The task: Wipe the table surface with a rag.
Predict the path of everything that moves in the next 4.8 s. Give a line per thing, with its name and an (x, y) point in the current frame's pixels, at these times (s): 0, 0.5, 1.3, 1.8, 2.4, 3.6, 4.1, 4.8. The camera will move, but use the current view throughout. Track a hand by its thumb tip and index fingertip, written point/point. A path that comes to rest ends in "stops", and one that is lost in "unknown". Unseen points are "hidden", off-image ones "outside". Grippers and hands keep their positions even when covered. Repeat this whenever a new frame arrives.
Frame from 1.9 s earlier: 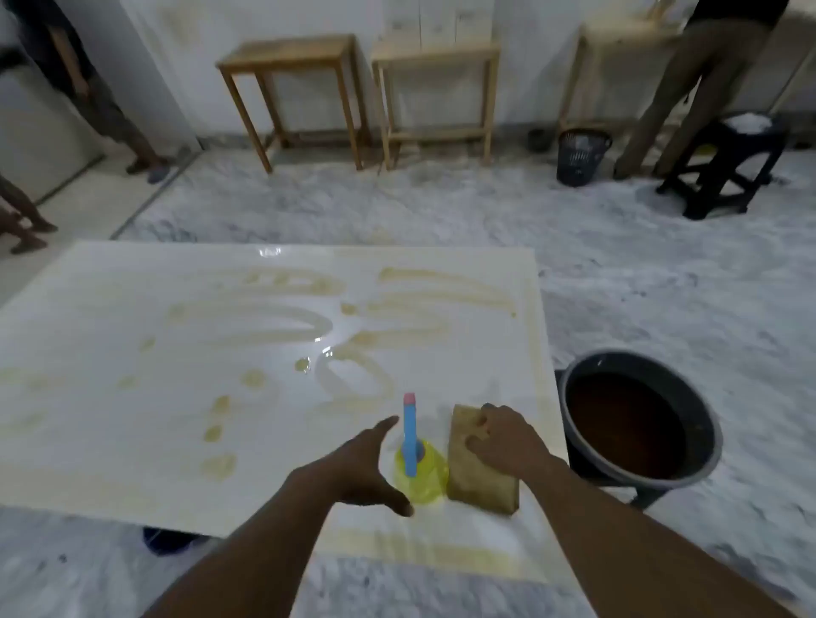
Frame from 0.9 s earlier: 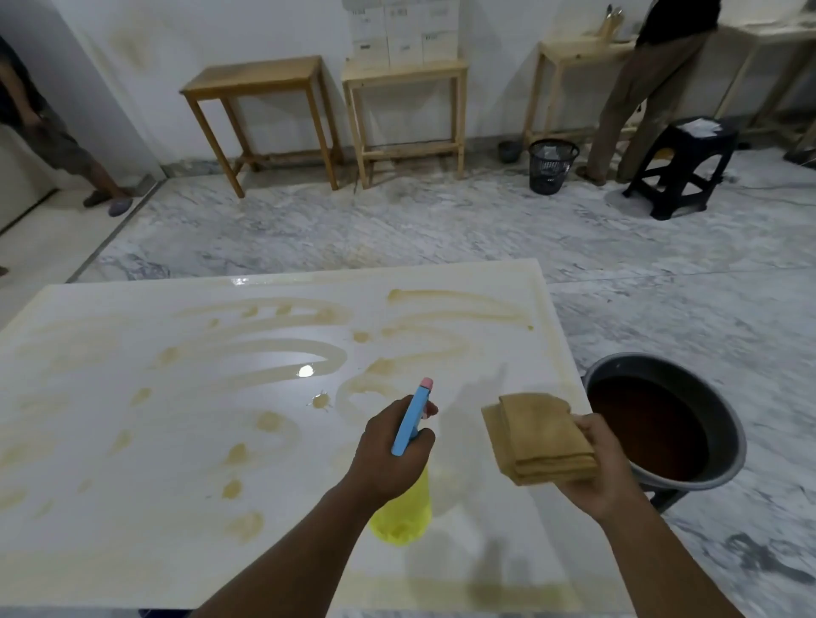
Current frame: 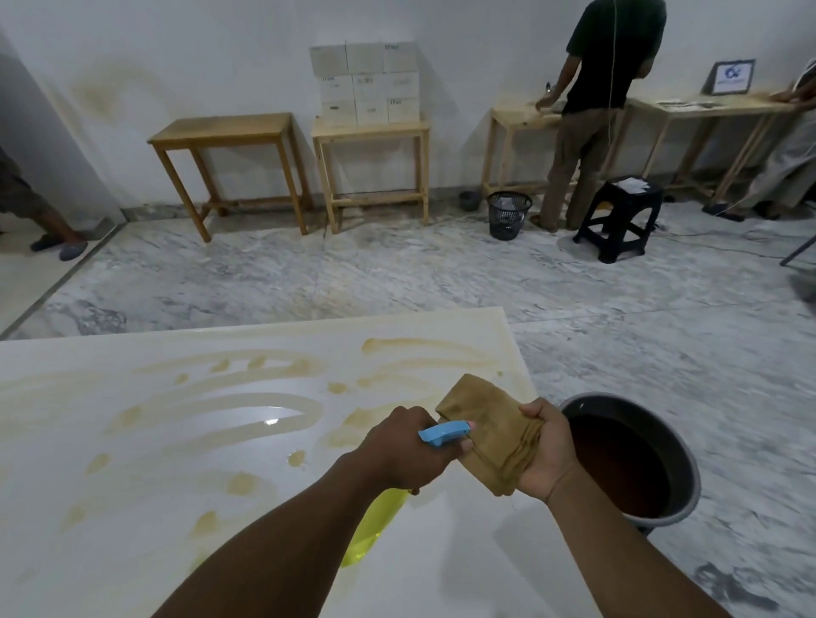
yellow spray bottle with blue nozzle: (379, 512) (386, 441) (366, 497) (306, 565) (314, 436) (218, 602) (265, 426) (234, 494)
folded tan rag: (492, 432) (477, 313) (455, 437) (439, 491) (424, 327) (355, 534) (406, 344) (383, 404)
left hand: (470, 439)/(431, 461) (433, 363)/(420, 384) (413, 408)/(395, 434) (362, 448)/(352, 475) (355, 362)/(349, 381) (287, 472)/(293, 471) (309, 352)/(311, 340) (288, 402)/(290, 398)
right hand: (518, 408)/(476, 403) (473, 310)/(469, 315) (449, 460)/(432, 446) (448, 468)/(435, 473) (427, 339)/(419, 322) (363, 551)/(371, 526) (409, 348)/(408, 341) (390, 438)/(369, 412)

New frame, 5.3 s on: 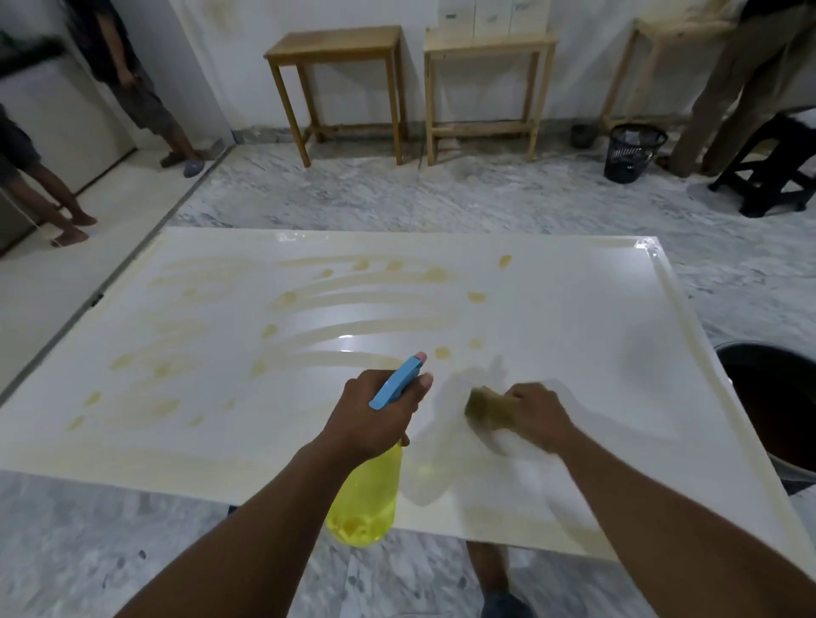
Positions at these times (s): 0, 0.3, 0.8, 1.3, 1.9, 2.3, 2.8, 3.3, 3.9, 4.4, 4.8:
yellow spray bottle with blue nozzle: (369, 484) (376, 412) (401, 325) (388, 356) (286, 546) (332, 410) (349, 352) (313, 431) (215, 549) (296, 362) (312, 330)
folded tan rag: (492, 410) (507, 370) (503, 232) (497, 307) (466, 455) (488, 305) (477, 278) (457, 362) (433, 437) (454, 268) (443, 257)
left hand: (429, 374)/(429, 366) (427, 317)/(430, 309) (439, 259)/(430, 276) (434, 292)/(436, 291) (362, 426)/(361, 447) (391, 318)/(382, 338) (398, 284)/(384, 308) (370, 343)/(360, 356) (292, 429)/(295, 438) (347, 290)/(337, 315) (353, 269)/(346, 290)
right hand: (509, 409)/(504, 410) (501, 343)/(493, 361) (510, 241)/(508, 239) (489, 326)/(478, 302) (455, 478)/(444, 453) (486, 301)/(482, 305) (458, 299)/(459, 290) (447, 385)/(431, 364) (432, 424)/(431, 423) (446, 257)/(446, 262) (427, 268)/(425, 258)

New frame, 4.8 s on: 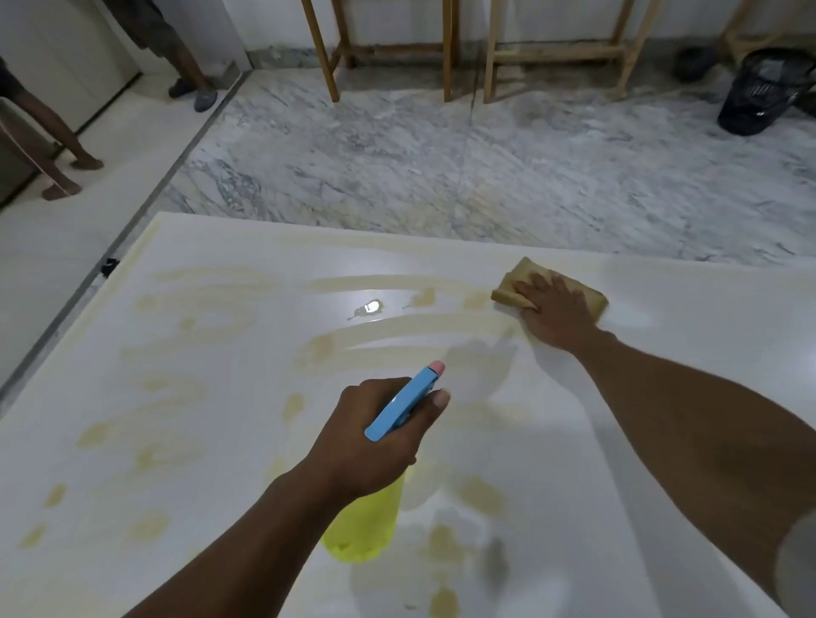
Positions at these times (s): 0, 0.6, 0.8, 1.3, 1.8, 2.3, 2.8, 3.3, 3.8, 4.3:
yellow spray bottle with blue nozzle: (366, 516) outside outside outside outside (320, 523) (296, 604) outside outside (228, 494)
folded tan rag: (548, 292) (532, 393) (511, 510) outside (533, 437) (486, 282) (476, 342) outside (452, 542) (411, 262)
left hand: (440, 390)/(419, 405) (414, 524)/(396, 526) outside outside outside (384, 396)/(373, 422) (365, 461)/(356, 470) outside outside (292, 369)/(298, 393)
right hand: (522, 309)/(516, 288) (498, 420)/(493, 381) (475, 550)/(468, 482) outside (540, 408)/(526, 412) (457, 298)/(453, 276) (452, 368)/(439, 337) outside/(390, 614) (471, 497)/(445, 502) (412, 269)/(410, 256)

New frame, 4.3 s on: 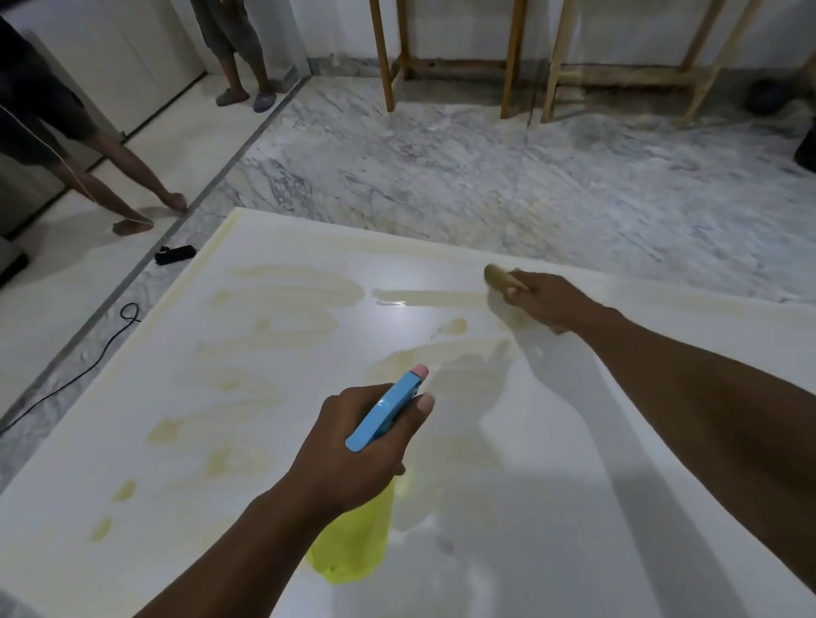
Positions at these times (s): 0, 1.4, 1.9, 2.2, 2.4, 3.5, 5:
yellow spray bottle with blue nozzle: (356, 531) outside (321, 586) (355, 490) (353, 513) outside outside
folded tan rag: (507, 283) outside (552, 273) (557, 310) (554, 331) (507, 527) outside
left hand: (428, 397)/(420, 421) outside (392, 429)/(403, 428) (414, 375)/(420, 364) (413, 388)/(420, 373) outside/(275, 600) outside
right hand: (510, 291)/(504, 276) outside (554, 277)/(536, 256) (526, 332)/(516, 304) (522, 349)/(510, 318) (511, 474)/(489, 484) outside/(333, 600)

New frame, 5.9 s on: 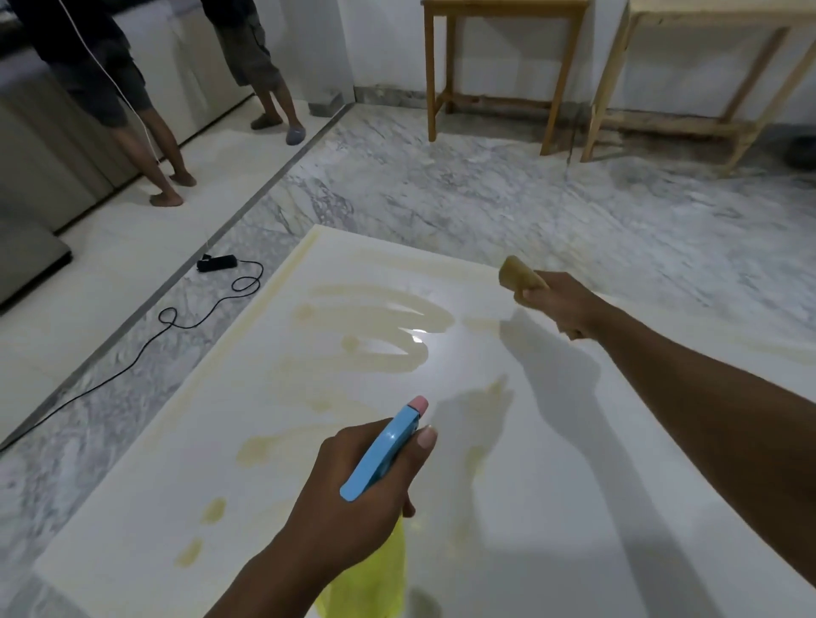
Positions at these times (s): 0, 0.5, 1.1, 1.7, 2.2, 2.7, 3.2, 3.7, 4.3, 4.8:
yellow spray bottle with blue nozzle: (369, 577) (376, 541) outside outside (215, 583) (196, 557) outside outside (154, 511) (141, 534)
folded tan rag: (524, 278) (501, 325) outside (421, 612) (439, 349) (437, 301) (387, 497) outside (391, 251) (382, 313)
left hand: (434, 428)/(441, 436) (421, 422)/(415, 450) outside outside (320, 440)/(275, 480) (271, 426)/(267, 453) outside outside (205, 398)/(213, 423) (214, 418)/(218, 443)
right hand: (523, 291)/(515, 281) (476, 342)/(463, 315) outside/(391, 590) (454, 551)/(409, 563) (437, 319)/(420, 335) (413, 317)/(409, 293) (358, 535)/(345, 483) outside (389, 257)/(388, 246) (358, 332)/(356, 310)

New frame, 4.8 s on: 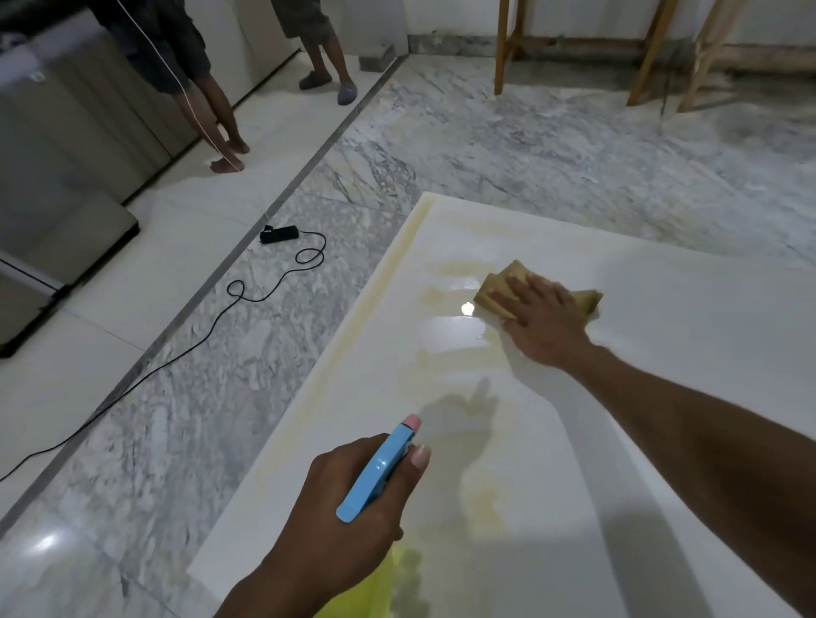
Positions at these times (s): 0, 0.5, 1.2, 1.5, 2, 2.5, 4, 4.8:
yellow spray bottle with blue nozzle: (365, 594) outside outside (225, 527) (203, 545) outside (80, 481) outside
folded tan rag: (533, 298) (479, 578) (469, 409) (479, 201) (478, 293) (379, 570) (421, 305) (271, 598)
left hand: (422, 444)/(412, 469) outside (246, 567)/(274, 550) (294, 400)/(306, 412) (290, 423)/(306, 432) outside (170, 375)/(190, 394) outside
right hand: (506, 321)/(493, 293) outside/(422, 565) (470, 392)/(465, 386) (491, 213)/(475, 198) (457, 314)/(451, 290) outside/(342, 557) (390, 321)/(401, 294) (284, 600)/(270, 582)

